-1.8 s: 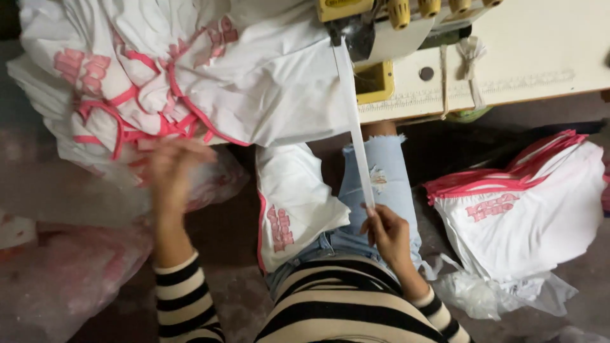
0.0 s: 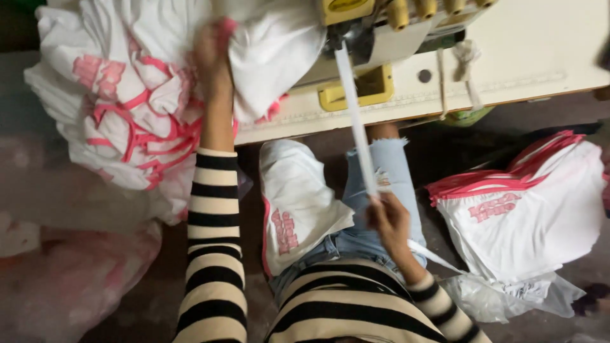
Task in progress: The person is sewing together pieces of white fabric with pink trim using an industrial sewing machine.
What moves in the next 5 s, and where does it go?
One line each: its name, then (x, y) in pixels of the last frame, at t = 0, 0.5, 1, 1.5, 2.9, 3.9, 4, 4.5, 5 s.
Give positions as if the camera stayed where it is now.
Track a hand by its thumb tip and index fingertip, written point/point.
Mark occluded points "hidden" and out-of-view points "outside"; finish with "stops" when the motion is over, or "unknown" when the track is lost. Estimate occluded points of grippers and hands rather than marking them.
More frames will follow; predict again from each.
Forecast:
white elastic band: (357, 129) (369, 150) (373, 126) (373, 126) (342, 128) (342, 98) (341, 90) (352, 127) (351, 114)
white shorts with pink trim: (267, 57) (220, 86) stops
white shorts with pink trim: (297, 205) (301, 212) (307, 214) (270, 196) (288, 120) (270, 108) (265, 97) (257, 81) (286, 117)
left hand: (221, 41)/(209, 26) (306, 165)/(310, 167) (309, 148)/(310, 150) (216, 139)/(213, 131) (264, 153)/(244, 167) (187, 133)/(185, 137) (176, 117)/(173, 121) (159, 129)/(148, 124) (261, 173)/(258, 171)
right hand: (374, 198)/(372, 204) (422, 187)/(411, 196) (388, 184)/(383, 171) (313, 225)/(328, 226) (346, 207)/(347, 206) (351, 152)/(345, 141) (348, 134)/(342, 122) (370, 199)/(366, 212) (362, 175)/(358, 182)

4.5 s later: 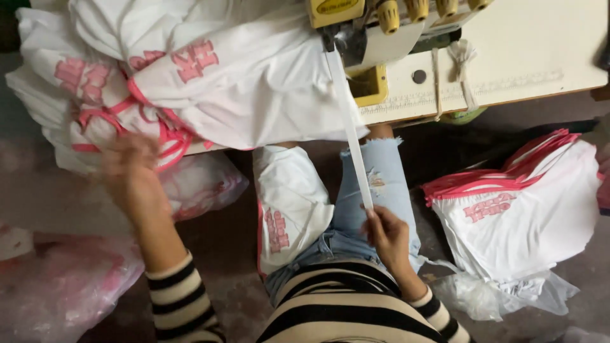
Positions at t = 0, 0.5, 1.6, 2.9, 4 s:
white elastic band: (351, 131) (349, 117) (337, 77) (374, 138) (343, 71)
white shorts with pink trim: (253, 86) (282, 121) (227, 66) (195, 86) (195, 86)
white shorts with pink trim: (291, 205) (291, 205) (291, 205) (293, 214) (272, 132)
left hand: (151, 138)/(140, 132) (258, 178)/(254, 175) (144, 76)/(142, 91) (317, 145)/(317, 146) (313, 79)/(317, 65)
right hand: (369, 206)/(365, 219) (360, 180)/(357, 187) (341, 104)/(346, 98) (418, 199)/(421, 188) (349, 89)/(343, 92)

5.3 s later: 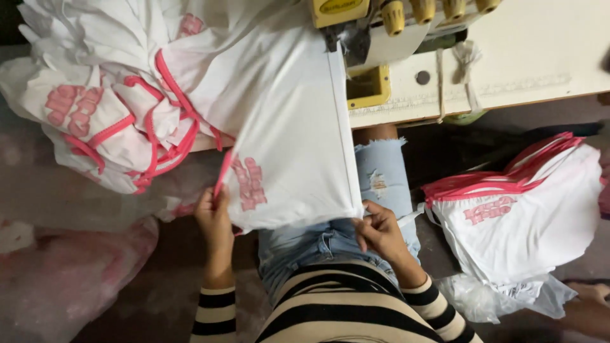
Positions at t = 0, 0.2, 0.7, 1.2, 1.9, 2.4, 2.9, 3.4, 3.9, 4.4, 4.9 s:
white elastic band: (346, 133) (346, 128) (338, 88) (349, 125) (345, 121) (338, 82) (346, 108) (328, 116) (366, 99) (367, 126) (367, 126)
white shorts with pink trim: (291, 143) (282, 126) (244, 81) (256, 75) (276, 119) (243, 84) (209, 74) stops
bunch of sewn white and pink shorts: (105, 110) (105, 110) (105, 110) (105, 110) (105, 110) (105, 110) (105, 110) (92, 123) (109, 129) (117, 103) (99, 100)
left hand: (224, 187)/(226, 190) (204, 168)/(206, 175) (132, 68)/(132, 74) (240, 161)/(233, 154) (215, 170)/(215, 176) (158, 89)/(157, 100) (117, 74)/(21, 70) (70, 108)/(46, 119) (27, 148)/(9, 168) (133, 86)/(112, 66) unknown
right hand: (354, 220)/(349, 213) (354, 205)/(351, 190) (341, 122)/(342, 106) (364, 193)/(363, 192) (354, 187)/(346, 180) (340, 110)/(336, 105) (344, 165)/(341, 168) (319, 163)/(314, 170) (363, 150)/(358, 157) (412, 170)/(414, 166) (414, 170)/(415, 165)

